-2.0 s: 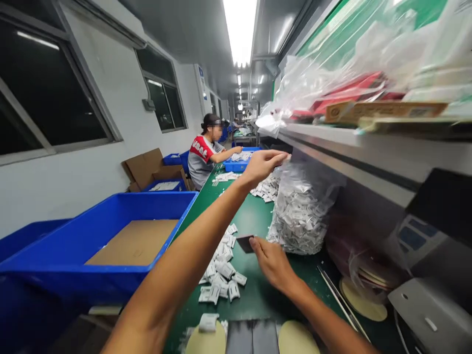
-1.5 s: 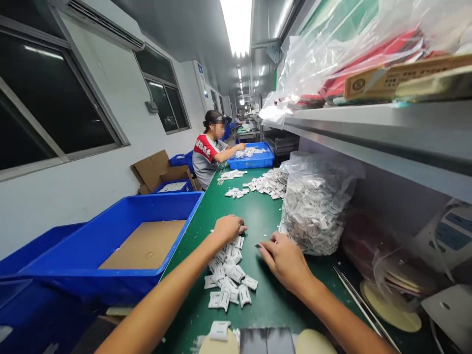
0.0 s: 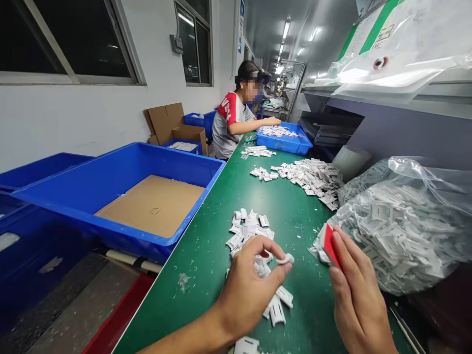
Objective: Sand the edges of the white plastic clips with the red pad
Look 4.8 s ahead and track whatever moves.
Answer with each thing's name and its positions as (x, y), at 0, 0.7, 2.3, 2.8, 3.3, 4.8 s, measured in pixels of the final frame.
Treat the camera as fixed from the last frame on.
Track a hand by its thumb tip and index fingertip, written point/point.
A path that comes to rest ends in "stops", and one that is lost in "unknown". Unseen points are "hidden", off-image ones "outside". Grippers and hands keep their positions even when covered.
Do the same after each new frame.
red sanding pad: (331, 247) (327, 248) (329, 251) (328, 258) (320, 253) (347, 275)
white plastic clip: (284, 259) (287, 259) (273, 261) (284, 262) (282, 258) (294, 273)
left hand: (286, 265)/(284, 259) (290, 266)/(280, 251) (271, 280)/(267, 275) (283, 266)/(269, 255) (287, 263)/(273, 252) (300, 279)/(291, 267)
right hand: (326, 276)/(325, 244) (324, 272)/(319, 240) (322, 274)/(323, 241) (321, 280)/(322, 245) (318, 273)/(318, 237) (331, 267)/(319, 256)

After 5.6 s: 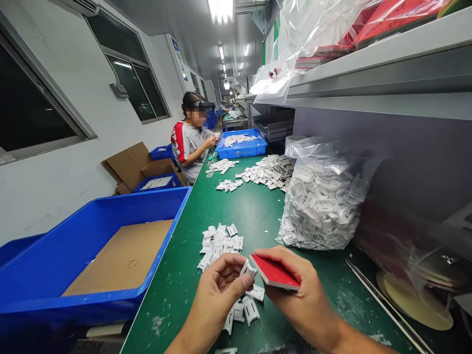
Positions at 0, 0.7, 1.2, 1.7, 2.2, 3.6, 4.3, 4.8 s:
red sanding pad: (275, 272) (282, 264) (262, 261) (270, 228) (259, 254) (260, 251) (264, 247) (256, 328)
white plastic clip: (249, 271) (242, 265) (243, 268) (232, 264) (228, 265) (242, 276) (237, 265) (236, 263)
left hand: (252, 274)/(250, 266) (246, 267)/(241, 261) (242, 274)/(237, 271) (231, 269)/(228, 260) (232, 267)/(232, 260) (241, 270)/(243, 267) (230, 276)/(236, 274) (230, 270)/(229, 266)
right hand: (263, 280)/(253, 257) (275, 275)/(262, 245) (265, 279)/(250, 249) (272, 243)/(260, 228) (262, 272)/(250, 241) (261, 270)/(248, 240) (275, 259)/(255, 234) outside/(241, 305)

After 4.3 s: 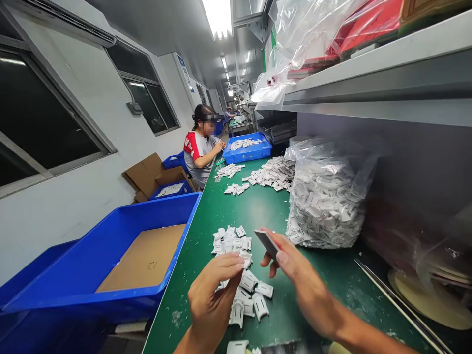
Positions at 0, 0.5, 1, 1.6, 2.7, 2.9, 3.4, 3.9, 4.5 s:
red sanding pad: (268, 245) (261, 314) (272, 252) (262, 257) (270, 253) (274, 250) (273, 252) (280, 242) (283, 232)
white plastic clip: (244, 262) (244, 261) (240, 260) (252, 197) hidden hidden hidden hidden hidden
white plastic clip: hidden hidden hidden hidden (223, 228) (230, 231) (255, 263) (247, 254) (251, 257)
left hand: (239, 272)/(243, 270) (239, 267)/(237, 263) (238, 269)/(235, 263) (257, 193)/(252, 192) (224, 224)/(222, 220) (232, 232)/(231, 233) (251, 272)/(243, 245) (247, 255)/(244, 252) (248, 264)/(234, 245)
right hand: (279, 255)/(260, 233) (270, 343)/(247, 293) (271, 270)/(261, 237) (263, 268)/(255, 241) (270, 263)/(265, 232) (266, 253)/(270, 224) (267, 252)/(261, 243) (277, 236)/(268, 232) (277, 236)/(269, 230)

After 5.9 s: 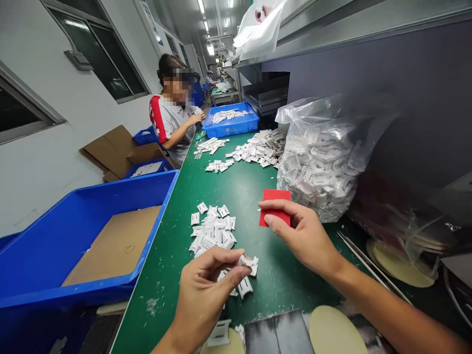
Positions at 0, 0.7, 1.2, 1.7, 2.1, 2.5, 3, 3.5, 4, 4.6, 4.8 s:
red sanding pad: (276, 208) (271, 217) (256, 241) (256, 277) (273, 210) (260, 228) (266, 233) (275, 206) (247, 256) (252, 227) (265, 217)
white plastic clip: (249, 264) (255, 265) (229, 254) (233, 255) (236, 256) (235, 256) (240, 254) (225, 248) (231, 241) (228, 241) (232, 237)
left hand: (246, 262)/(241, 253) (248, 274)/(245, 271) (226, 270)/(230, 270) (232, 272)/(233, 268) (232, 266)/(228, 265) (234, 263)/(224, 258) (240, 248)/(238, 236) (223, 239)/(224, 236) (226, 241)/(226, 236) (235, 241)/(231, 235) (235, 236)/(226, 226)
right hand: (264, 222)/(255, 213) (260, 229)/(250, 221) (257, 270)/(232, 245) (258, 302)/(241, 288) (260, 221)/(253, 210) (250, 247)/(239, 245) (249, 252)/(248, 259) (267, 209)/(263, 203) (247, 259)/(236, 231) (250, 238)/(242, 227) (256, 221)/(252, 214)

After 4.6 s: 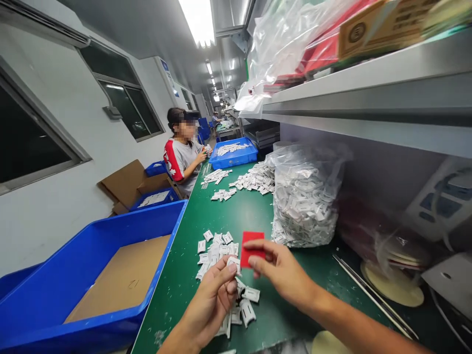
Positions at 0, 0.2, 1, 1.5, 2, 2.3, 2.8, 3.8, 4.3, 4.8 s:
red sanding pad: (253, 250) (264, 242) (259, 247) (254, 254) (255, 252) (255, 253) (254, 257) (257, 259) (266, 241) (265, 245)
white plastic clip: hidden hidden hidden hidden (227, 252) (222, 263) (225, 261) (234, 268) (238, 274) (248, 280)
left hand: (239, 264)/(236, 260) (239, 259)/(232, 251) (255, 157)/(253, 154) (216, 224)/(215, 220) (238, 256)/(231, 242) (224, 256)/(230, 247) (223, 255)/(225, 250) (238, 272)/(227, 261) (244, 276)/(231, 271) (248, 284)/(239, 284)
right hand: (251, 260)/(245, 250) (257, 245)/(254, 240) (253, 255)/(249, 251) (249, 263)/(246, 260) (249, 262)/(247, 260) (251, 262)/(248, 258) (252, 266)/(247, 259) (250, 268)/(240, 266) (263, 239)/(255, 240) (259, 255)/(248, 253)

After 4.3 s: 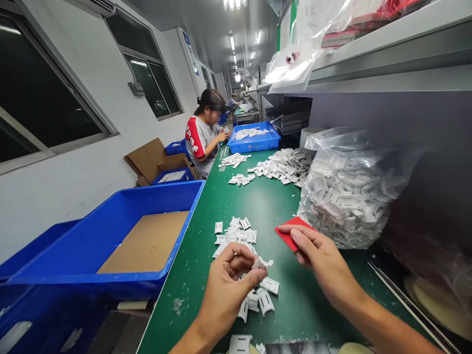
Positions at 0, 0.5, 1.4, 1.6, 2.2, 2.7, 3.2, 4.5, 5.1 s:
red sanding pad: (295, 234) (293, 239) (296, 343) (292, 335) (283, 318) (291, 242) (286, 240) (298, 232) (289, 236)
white plastic clip: (262, 265) (272, 273) (266, 270) (263, 267) (265, 270) (262, 274) (258, 265) hidden hidden
left hand: (269, 268)/(254, 260) (273, 277)/(262, 274) (268, 280)/(243, 278) (265, 275)/(241, 272) (262, 274)/(241, 266) (263, 275)/(239, 259) (259, 255)/(258, 257) (268, 141)/(266, 145) (228, 219)/(225, 216)
right hand: (293, 232)/(280, 231) (285, 248)/(273, 244) outside unknown

